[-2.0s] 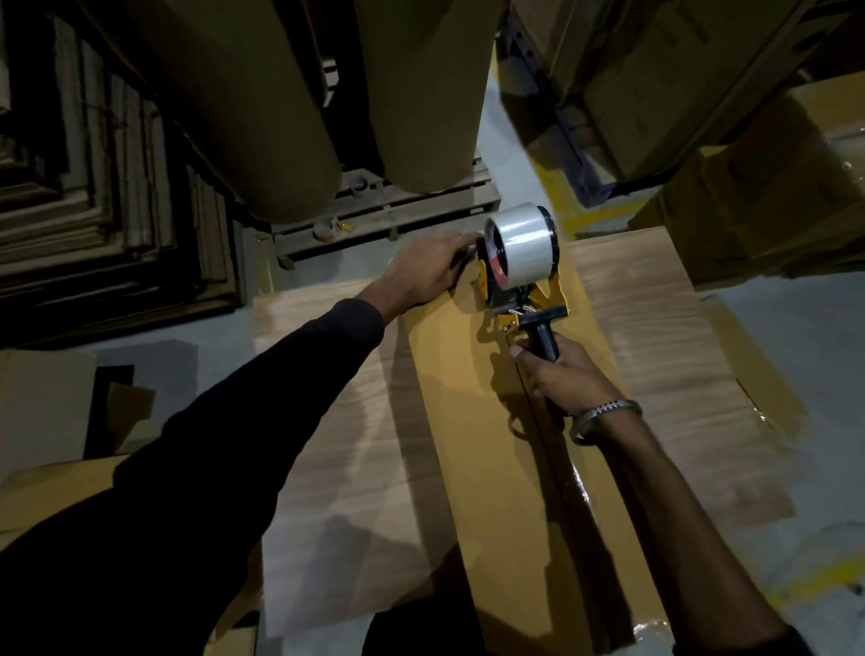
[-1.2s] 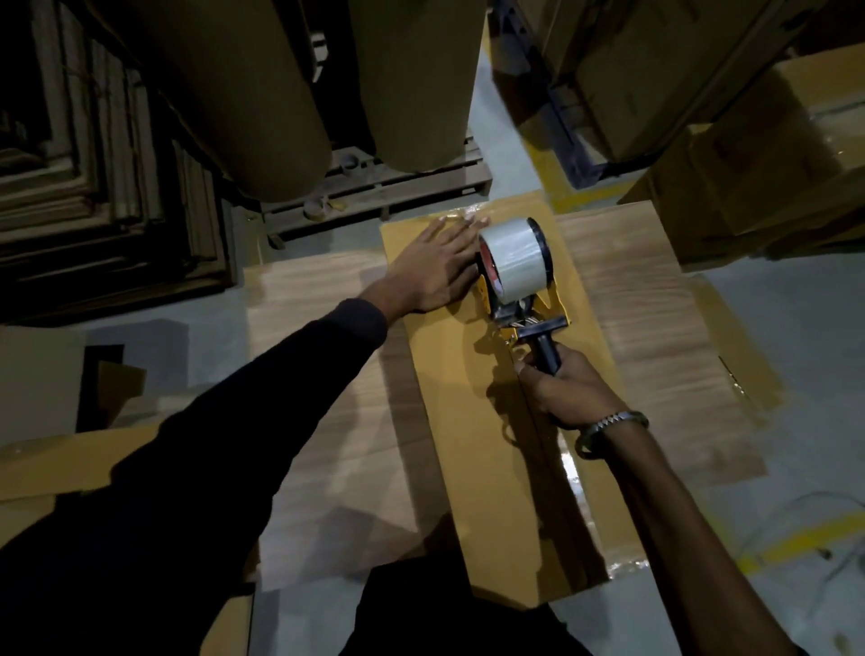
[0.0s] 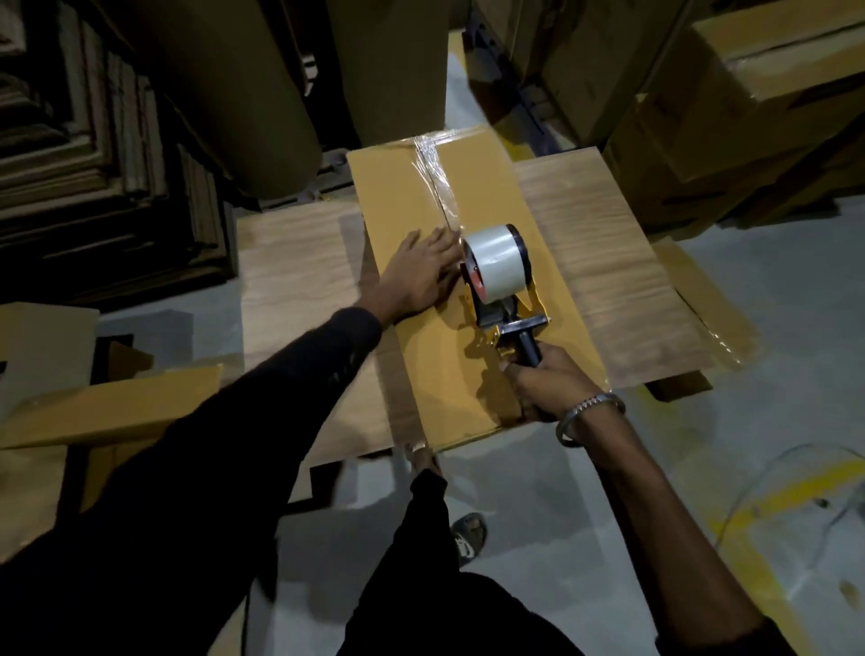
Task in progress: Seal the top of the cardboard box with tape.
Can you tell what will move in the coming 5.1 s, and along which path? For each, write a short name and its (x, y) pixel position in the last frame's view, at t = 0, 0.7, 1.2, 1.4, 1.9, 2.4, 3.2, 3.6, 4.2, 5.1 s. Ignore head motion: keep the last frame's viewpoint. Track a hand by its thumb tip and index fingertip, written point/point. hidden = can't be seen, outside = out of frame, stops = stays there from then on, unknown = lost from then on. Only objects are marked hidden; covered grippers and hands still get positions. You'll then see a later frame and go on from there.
yellow and black tape dispenser: (503, 291) (536, 384) (553, 438) (559, 462) (558, 477) (559, 490) (564, 488) (565, 496) (535, 541) (662, 453)
left hand: (457, 263)/(463, 241) (458, 292)/(469, 268) (463, 297)/(470, 275) (465, 301)/(471, 276) (502, 419)/(514, 385) (510, 420)/(518, 385) (512, 422)/(524, 387) (514, 427)/(526, 393) (516, 410)/(526, 375) (491, 428)/(496, 426)
right hand: (498, 364)/(508, 365) (536, 465)/(549, 475) (548, 528)/(562, 539) (549, 556)/(562, 567) (543, 564)/(549, 570) (541, 575)/(542, 578) (548, 592)/(528, 575) (544, 595)/(518, 579) (529, 633)/(509, 628) (656, 573)/(632, 552)

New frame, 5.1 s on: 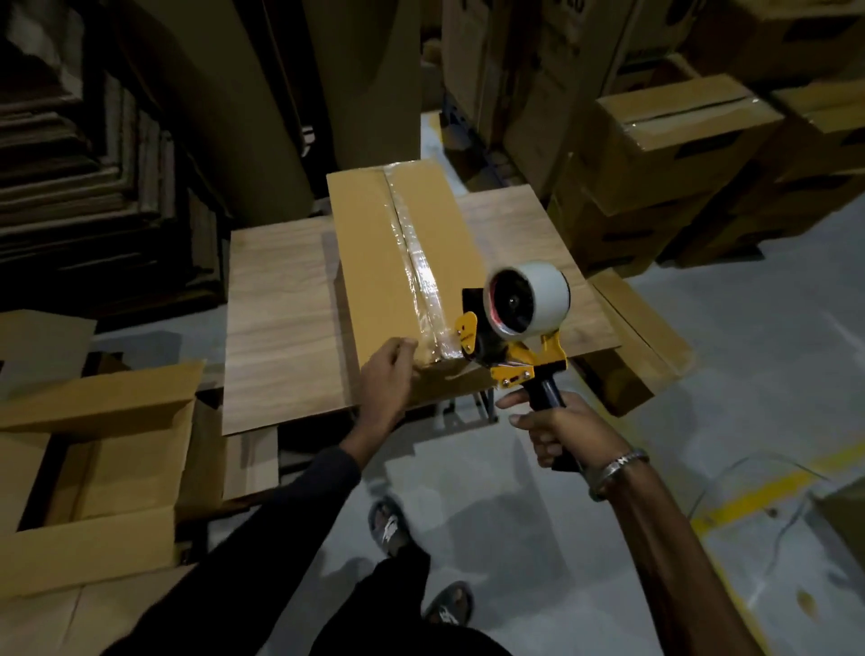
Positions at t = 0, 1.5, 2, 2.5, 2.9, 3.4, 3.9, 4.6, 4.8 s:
yellow and black tape dispenser: (518, 334) (402, 327) (409, 333) (411, 345) (466, 339) (476, 335) (535, 321) (557, 313) (548, 319)
left hand: (409, 338)/(418, 347) (353, 384)/(350, 381) (356, 376)/(357, 365) (370, 382)/(356, 374) (374, 376)/(360, 369) (422, 376)/(405, 338) (433, 362)/(409, 340) (486, 339)/(419, 321) (493, 334)/(460, 312)
right hand: (518, 422)/(502, 409) (462, 356)/(458, 351) (466, 360)/(463, 355) (471, 362)/(465, 361) (522, 348)/(525, 341) (538, 346)/(538, 339) (590, 330)/(593, 324) (610, 335)/(620, 327) (602, 346)/(606, 342)

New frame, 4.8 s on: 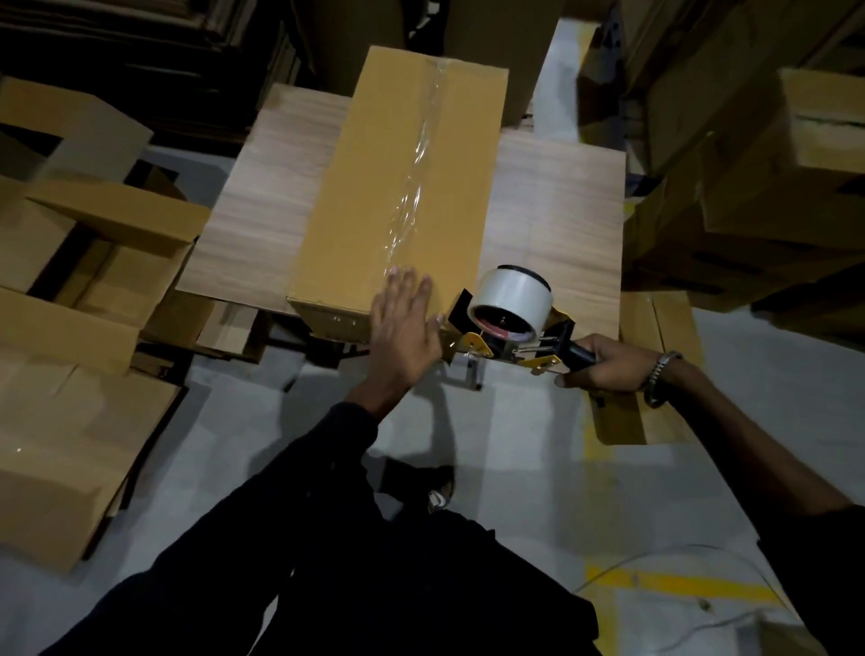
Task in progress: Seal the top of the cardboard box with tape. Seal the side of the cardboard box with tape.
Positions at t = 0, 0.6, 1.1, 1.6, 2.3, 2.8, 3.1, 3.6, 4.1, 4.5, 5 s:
yellow and black tape dispenser: (516, 325) (547, 326) (473, 235) (467, 251) (455, 124) (462, 127) (496, 93) (510, 68) (517, 100) (523, 114) (525, 123)
long taped cardboard box: (408, 189) (408, 189) (408, 189) (406, 190) (364, 193) (331, 184) (339, 180) stops
left hand: (439, 313)/(421, 272) (463, 329)/(428, 278) (402, 323)/(367, 284) (278, 310)/(280, 268) (233, 203)/(208, 199) (218, 95)/(217, 89) (260, 100)/(258, 68) (465, 90)/(484, 131) (490, 121)/(491, 124) (484, 138)/(470, 143) (475, 149)/(497, 135)
right hand: (557, 384)/(567, 381) (579, 392)/(571, 379) (429, 313)/(461, 298) (435, 336)/(460, 305) (440, 183)/(462, 188) (465, 189)/(479, 182) (473, 155)/(481, 164) (481, 130)/(483, 138) (489, 153)/(492, 161) (492, 163)/(495, 175) (490, 168)/(493, 185)

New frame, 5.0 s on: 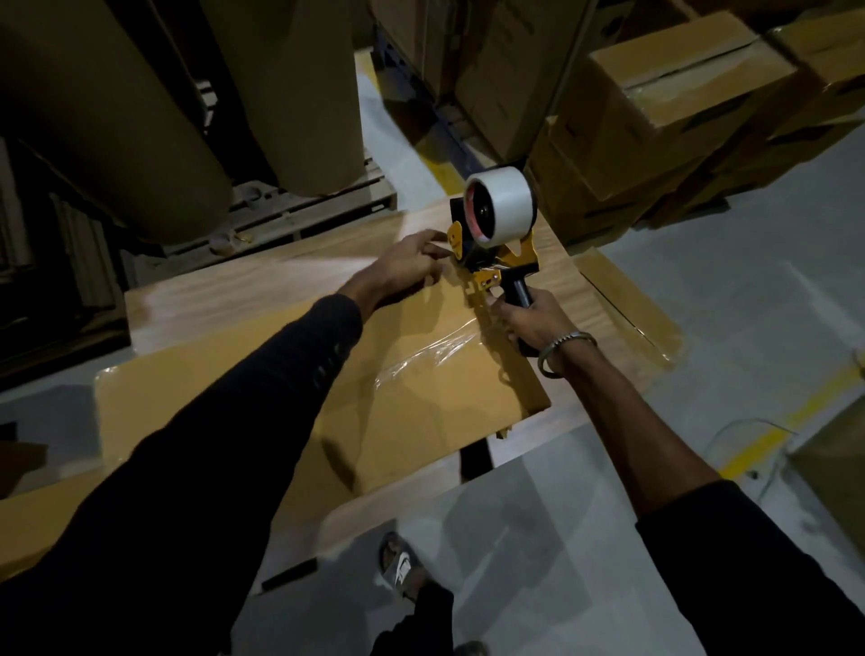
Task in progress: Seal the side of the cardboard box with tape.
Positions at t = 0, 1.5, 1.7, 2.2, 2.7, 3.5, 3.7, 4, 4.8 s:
yellow and black tape dispenser: (496, 238) (549, 305) (563, 339) (585, 347) (603, 401) (612, 432) (606, 436) (606, 446) (623, 398)
left hand: (444, 275)/(449, 247) (489, 295)/(469, 254) (492, 297)/(470, 253) (507, 349)/(506, 313) (507, 347)/(506, 310) (537, 379)/(525, 339) (543, 377)/(522, 338) (555, 383)/(526, 339) (564, 410)/(526, 338)
right hand: (487, 296)/(494, 308) (565, 400)/(553, 395) (580, 432)/(577, 434) (595, 447)/(590, 442) (622, 503)/(625, 496) (608, 527)/(626, 533) (586, 535)/(603, 538) (574, 534)/(578, 545) (611, 465)/(618, 475)

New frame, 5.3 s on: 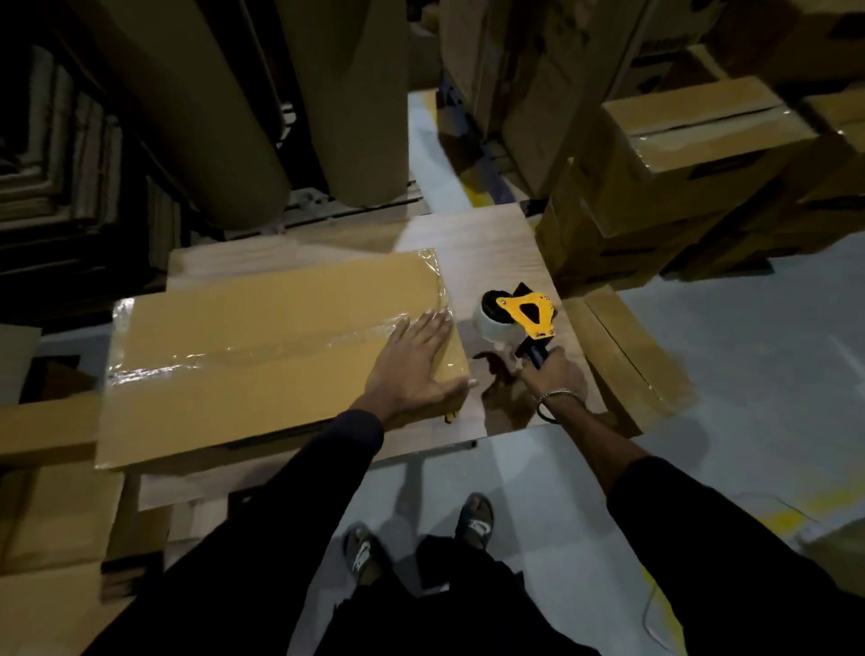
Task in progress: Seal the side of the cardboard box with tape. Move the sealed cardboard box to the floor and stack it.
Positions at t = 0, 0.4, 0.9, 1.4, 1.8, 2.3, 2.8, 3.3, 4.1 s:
long taped cardboard box: (286, 354) (286, 354) (286, 354) (286, 354) (286, 354) (286, 354) (281, 345) (279, 345) (240, 331)
left hand: (473, 377)/(449, 315) (476, 378)/(446, 310) (451, 381)/(426, 320) (465, 379)/(423, 318) (469, 385)/(421, 321) (333, 358)/(306, 325) (167, 360)/(127, 341) (114, 278)/(139, 298) (36, 355)/(89, 364)
right hand: (523, 363)/(547, 365) (518, 379)/(543, 374) (443, 338)/(455, 307) (424, 236)/(425, 256) (435, 311)/(445, 293) (450, 327)/(455, 310) (436, 346)/(449, 316) (411, 324)/(443, 311) (421, 287)/(444, 303)

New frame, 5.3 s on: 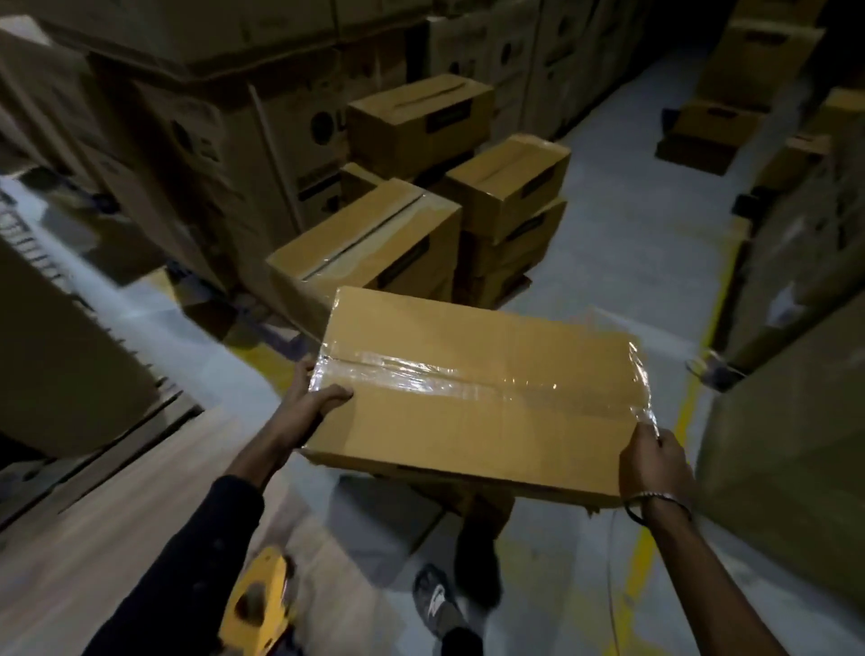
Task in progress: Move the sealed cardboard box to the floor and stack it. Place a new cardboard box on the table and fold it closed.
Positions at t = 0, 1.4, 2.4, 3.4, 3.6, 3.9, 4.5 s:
long taped cardboard box: (480, 395) (456, 402) (471, 530) hidden hidden hidden hidden
left hand: (344, 396)/(327, 374) (425, 417)/(401, 406) outside unknown
right hand: (652, 418)/(637, 440) (506, 468)/(521, 467) outside outside unknown

